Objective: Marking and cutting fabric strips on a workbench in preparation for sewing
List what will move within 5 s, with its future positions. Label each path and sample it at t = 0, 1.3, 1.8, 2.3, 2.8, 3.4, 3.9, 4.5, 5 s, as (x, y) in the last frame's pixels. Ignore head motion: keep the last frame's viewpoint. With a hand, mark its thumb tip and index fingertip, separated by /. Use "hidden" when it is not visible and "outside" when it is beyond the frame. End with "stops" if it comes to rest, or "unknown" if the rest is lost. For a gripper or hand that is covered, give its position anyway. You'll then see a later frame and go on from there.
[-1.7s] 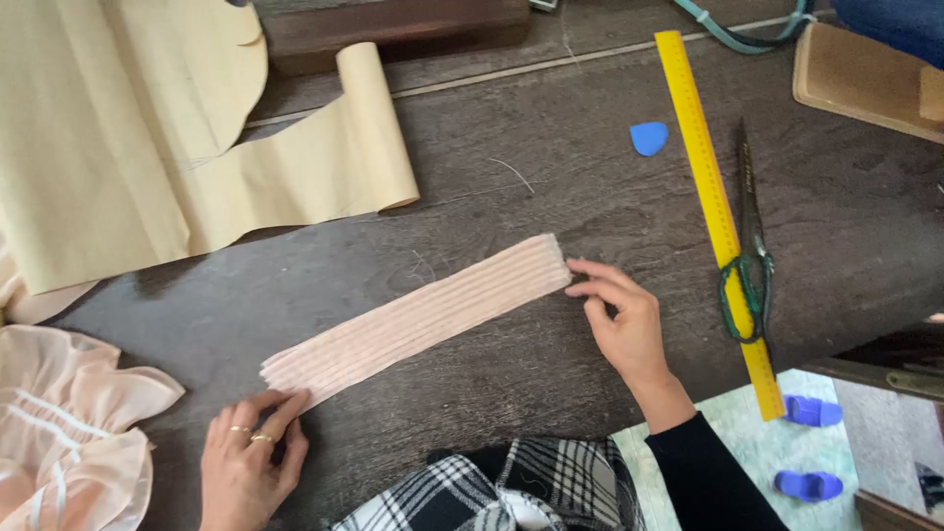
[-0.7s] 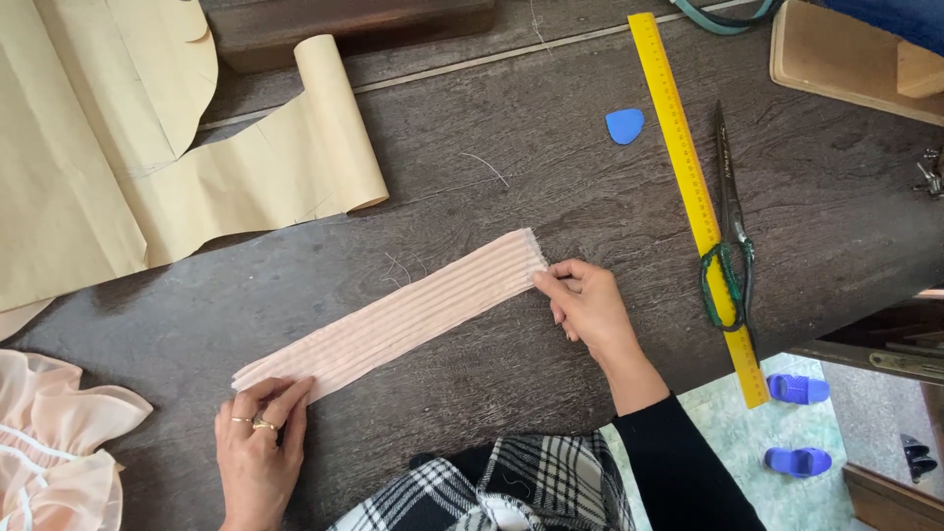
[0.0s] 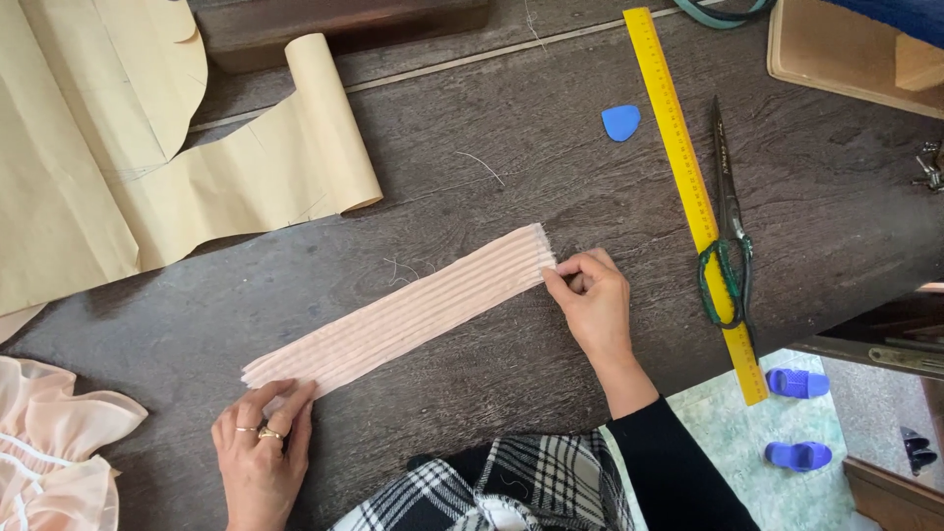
pink pleated fabric strip: (401, 316) (410, 315) (418, 308) (401, 313) (407, 310) (409, 307) (416, 301) (417, 289) (419, 282)
left hand: (305, 398)/(308, 384) (263, 375)/(254, 374) (305, 337)/(310, 332) (505, 273)/(516, 254) (510, 270)/(518, 250) (509, 271)/(519, 249) (508, 271)/(520, 248) (465, 263)/(459, 253) (489, 254)/(484, 243)
right hand: (547, 273)/(556, 280) (556, 271)/(559, 280) (559, 268)/(563, 278) (562, 269)/(567, 275) (566, 273)/(577, 274) (593, 272)/(587, 266) (579, 271)/(561, 262) (574, 271)/(558, 260) (575, 265)/(556, 256)

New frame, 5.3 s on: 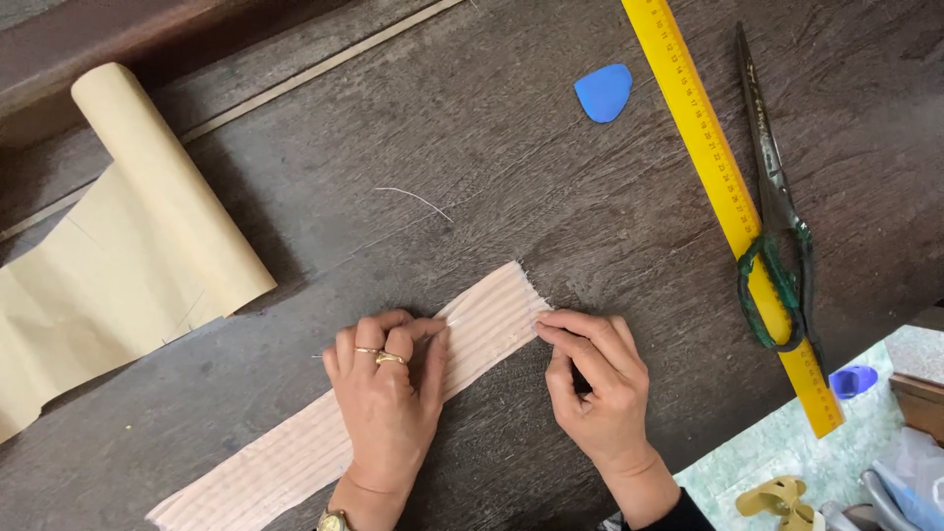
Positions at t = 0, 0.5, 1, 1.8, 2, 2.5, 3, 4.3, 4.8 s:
pink pleated fabric strip: (342, 413) (346, 418) (338, 420) (388, 424) (386, 435) (397, 464) (362, 481) (433, 412) (423, 414)
left hand: (441, 333)/(436, 327) (452, 350)/(452, 344) (444, 341)/(433, 332) (278, 481)/(265, 484) (281, 495)/(267, 497) (296, 529)/(279, 515) (508, 388)/(511, 321) (455, 434)/(453, 395) (429, 458)/(426, 421)
right hand: (565, 336)/(536, 329) (565, 338)/(537, 330) (567, 338)/(538, 331) (565, 351)/(537, 341) (568, 348)/(538, 344) (569, 347)/(544, 344) (573, 346)/(544, 346) (595, 325)/(580, 321) (569, 333)/(567, 304)

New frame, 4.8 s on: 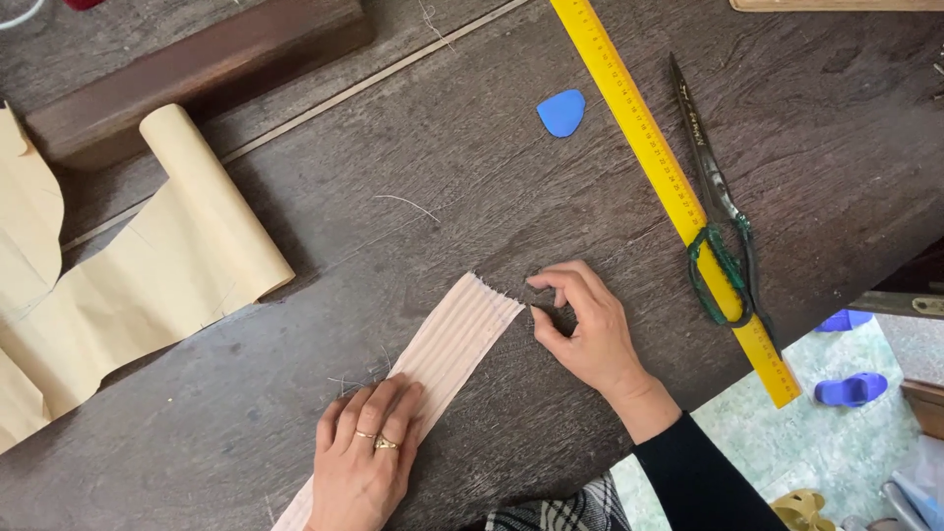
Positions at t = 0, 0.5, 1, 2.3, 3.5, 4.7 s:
pink pleated fabric strip: (413, 381) (412, 382) (412, 393) (391, 396) (390, 416) (375, 460)
left hand: (418, 419)/(415, 385) (415, 420)/(415, 386) (403, 439)/(407, 408) (459, 356)/(467, 323) (439, 381)/(450, 352) outside
right hand: (538, 311)/(533, 284) (513, 318)/(523, 293) (513, 315)/(520, 293) (513, 313)/(516, 291) (523, 309)/(519, 295) (455, 353)/(446, 288)

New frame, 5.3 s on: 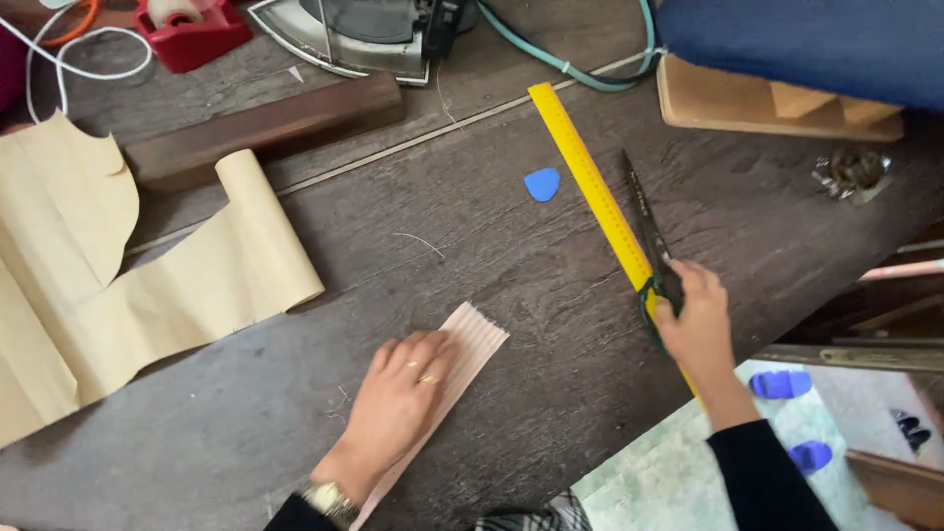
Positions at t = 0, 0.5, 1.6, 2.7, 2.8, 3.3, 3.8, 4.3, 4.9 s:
pink pleated fabric strip: (434, 410) (431, 391) (464, 334) (464, 336) (465, 335) (445, 383) (404, 428) (404, 428) (370, 468)
green-handled scissors: (658, 258) (661, 253) (661, 253) (661, 253) (661, 253) (661, 253) (659, 256) (760, 284) (614, 421)
left hand: (432, 375)/(453, 345) (446, 353)/(466, 327) (458, 373)/(477, 353) (458, 375)/(472, 349) (457, 371)/(477, 354) (433, 386)/(450, 356) (336, 400)/(340, 367) (412, 405)/(393, 355) (469, 380)/(445, 329)
right hand: (664, 303)/(672, 261) (612, 302)/(605, 281) (509, 345)/(521, 336) (508, 346)/(520, 337) (512, 341)/(520, 336) (600, 301)/(607, 298) (657, 315)/(682, 266) (708, 335)/(715, 304) (611, 424)/(603, 449)

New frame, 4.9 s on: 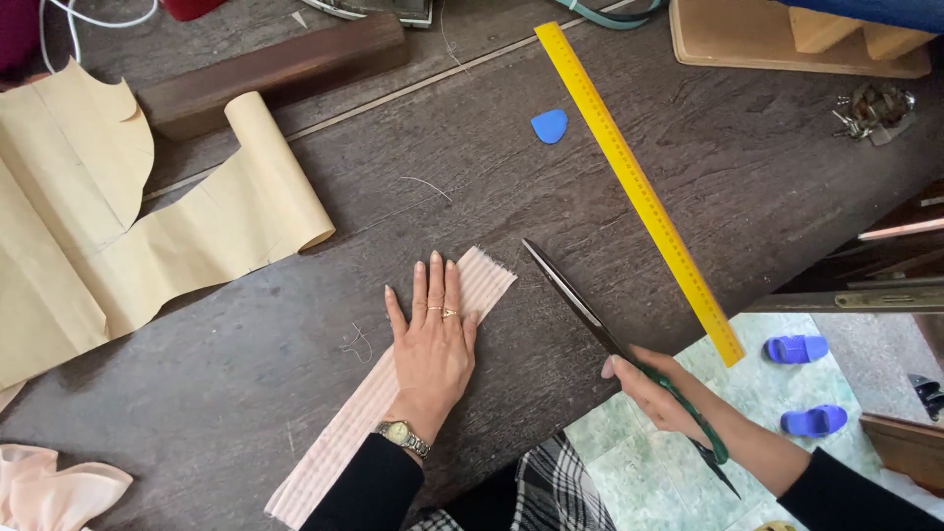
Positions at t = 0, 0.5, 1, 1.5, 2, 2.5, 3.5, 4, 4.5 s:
green-handled scissors: (619, 354) (599, 339) (612, 353) (634, 386) (632, 406) (595, 397) (548, 377) stops
right hand: (616, 356)/(608, 382) (602, 326)/(610, 374) (617, 345)/(597, 378) (658, 364)/(606, 406) (670, 386)/(613, 434) (620, 387)/(565, 425) (532, 379)/(541, 369) (532, 370)/(547, 413) (530, 371)/(555, 409)

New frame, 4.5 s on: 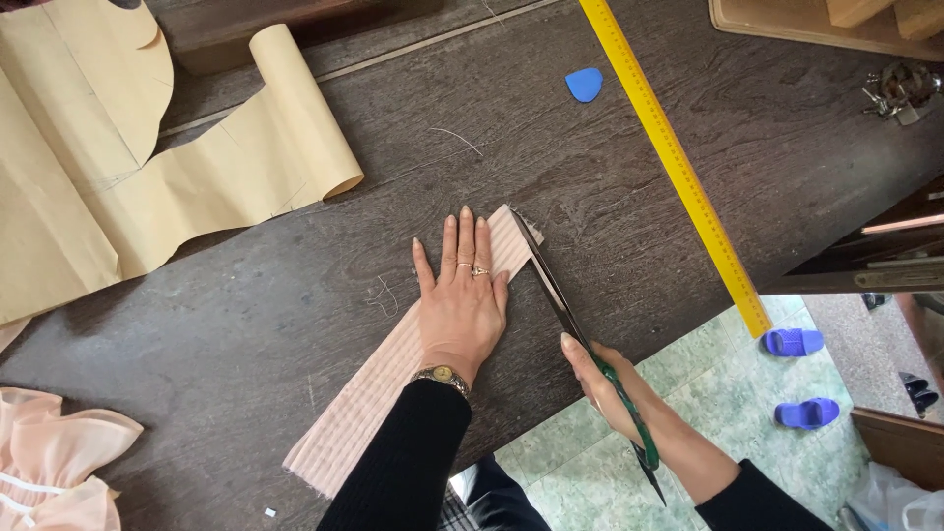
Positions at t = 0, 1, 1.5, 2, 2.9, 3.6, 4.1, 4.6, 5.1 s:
pink pleated fabric strip: (406, 354) (401, 351) (399, 350) (432, 314) (423, 347) stops
green-handled scissors: (580, 342) (575, 337) (658, 308) (779, 178) (744, 128) stops
triangular pink fabric scrap: hidden (551, 229) (551, 229) (551, 229) (551, 229) (551, 229) (557, 224) (472, 243) (362, 268)
right hand: (562, 335)/(587, 375) (545, 319)/(559, 357) (639, 306)/(629, 295) (751, 216)/(778, 193) (698, 101)/(696, 87) (520, 49)/(527, 59) (601, 211)/(587, 211) (613, 217)/(598, 219) (561, 232)/(546, 238)

